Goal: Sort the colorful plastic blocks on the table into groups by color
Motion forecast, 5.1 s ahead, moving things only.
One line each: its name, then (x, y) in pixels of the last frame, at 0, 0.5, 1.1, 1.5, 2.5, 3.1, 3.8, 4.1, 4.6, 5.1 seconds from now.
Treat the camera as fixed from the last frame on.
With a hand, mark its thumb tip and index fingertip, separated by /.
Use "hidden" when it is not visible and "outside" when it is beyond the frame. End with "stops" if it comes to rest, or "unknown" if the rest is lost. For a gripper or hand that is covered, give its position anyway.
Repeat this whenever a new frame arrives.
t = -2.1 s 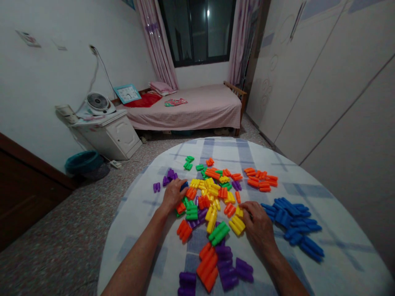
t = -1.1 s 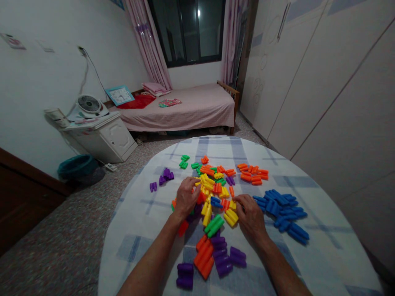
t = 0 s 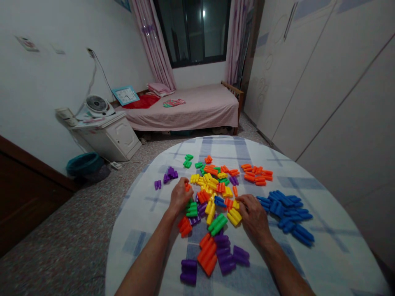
blue plastic block: (220, 201) (220, 201) (220, 201) (220, 201) (263, 194) hidden hidden hidden hidden hidden
bunch of orange blocks: (188, 187) (200, 194) (183, 184) (192, 186) (188, 190) (189, 200) (188, 199) (192, 195) (256, 168) hidden
long green double block: (218, 224) (218, 224) (218, 224) (217, 223) (221, 213) stops
left hand: (190, 190)/(190, 184) (206, 201)/(206, 190) (189, 181)/(189, 183) (197, 184)/(198, 183) (194, 190)/(195, 186) (181, 181)/(189, 178) (183, 182)/(192, 177) (180, 180)/(190, 180) (184, 181)/(189, 183) (183, 180)/(189, 183)
right hand: (241, 203)/(237, 203) (241, 203)/(236, 203) (240, 206)/(234, 204) (229, 210)/(225, 204) (260, 193)/(260, 185) (239, 195)/(235, 188) (188, 203)/(189, 196) (195, 197)/(192, 191) (255, 171)/(255, 165) (234, 174)/(231, 168)

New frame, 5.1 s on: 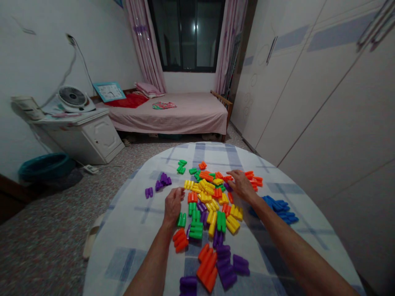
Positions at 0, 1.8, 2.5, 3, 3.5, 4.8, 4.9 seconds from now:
small orange block: (202, 166) (202, 166) (202, 166) (202, 166) (202, 166) (223, 166) (223, 166)
long orange block: (206, 176) (206, 176) (206, 176) (206, 176) (206, 176) (198, 174) (198, 174)

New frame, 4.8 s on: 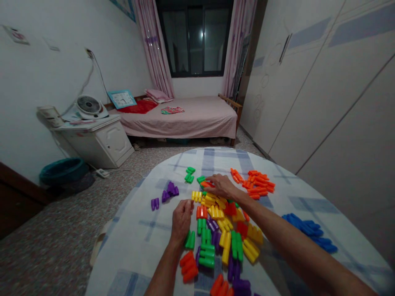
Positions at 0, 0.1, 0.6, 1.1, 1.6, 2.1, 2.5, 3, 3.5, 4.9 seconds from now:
long orange block: (207, 184) (207, 184) (249, 176) hidden hidden hidden hidden hidden hidden hidden
purple plastic block: hidden hidden hidden hidden (214, 196) (215, 196) (211, 221) (208, 221) (181, 198) (163, 210)
left hand: (190, 201)/(195, 204) (190, 201)/(195, 204) (190, 201)/(195, 205) (190, 201)/(194, 203) (190, 201)/(195, 204) (190, 201)/(195, 205) (199, 208)/(200, 206) (215, 225)/(214, 218) (183, 199)/(184, 197) (210, 188)/(211, 189)
right hand: (207, 187)/(207, 180) (207, 187)/(207, 183) (249, 175)/(249, 172) (223, 191)/(220, 186) (219, 196)/(219, 195) (216, 201)/(217, 197) (225, 224)/(221, 217) (258, 226)/(250, 220) (257, 225)/(250, 220) (254, 225)/(247, 221)

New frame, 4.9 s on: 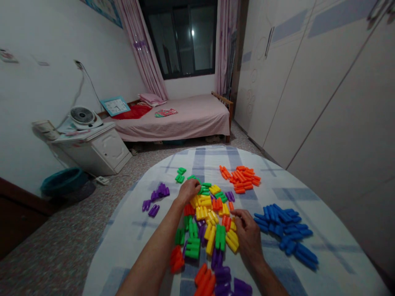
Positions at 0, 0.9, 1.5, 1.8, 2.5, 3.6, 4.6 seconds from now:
green plastic block: hidden (195, 187) (184, 177) stops
pair of yellow blocks: (187, 195) (187, 195) (187, 195) (192, 197) (189, 197) (168, 206) (144, 246)
left hand: (199, 186)/(200, 187) (197, 191)/(198, 185) (188, 189)/(190, 179) (198, 202)/(196, 192) (189, 199)/(190, 189) (171, 204)/(170, 200) (173, 198)/(172, 190)

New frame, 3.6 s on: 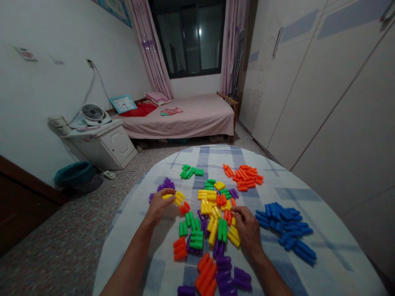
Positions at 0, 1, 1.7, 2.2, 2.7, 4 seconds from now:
pair of yellow blocks: (175, 197) (156, 230) stops
bunch of yellow blocks: (207, 195) (207, 195) (207, 194) (211, 194) (171, 194) (150, 215)
left hand: (177, 197)/(176, 194) (179, 192)/(177, 185) (202, 197)/(207, 192) (212, 198)/(208, 192) (177, 194)/(172, 186) (208, 206)/(210, 196)

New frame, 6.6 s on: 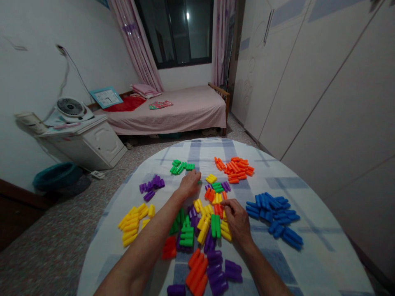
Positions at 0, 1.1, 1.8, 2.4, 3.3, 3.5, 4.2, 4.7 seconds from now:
small green block: (197, 177) (183, 175) stops
handful of yellow blocks: (211, 178) (209, 181) (197, 203) (198, 207) (138, 205) (134, 216) (126, 224) (120, 227)
left hand: (197, 184)/(200, 180) (207, 186)/(212, 178) (196, 208)/(201, 199) (197, 215)/(203, 204) (142, 211)/(140, 208) (134, 221)/(133, 218) (135, 230)/(137, 225) (143, 230)/(146, 220)
right hand: (227, 207)/(221, 206) (227, 207)/(221, 207) (227, 207)/(221, 206) (227, 207)/(221, 206) (227, 207)/(221, 206) (227, 207)/(221, 206) (230, 207)/(225, 203) (206, 221)/(201, 214)

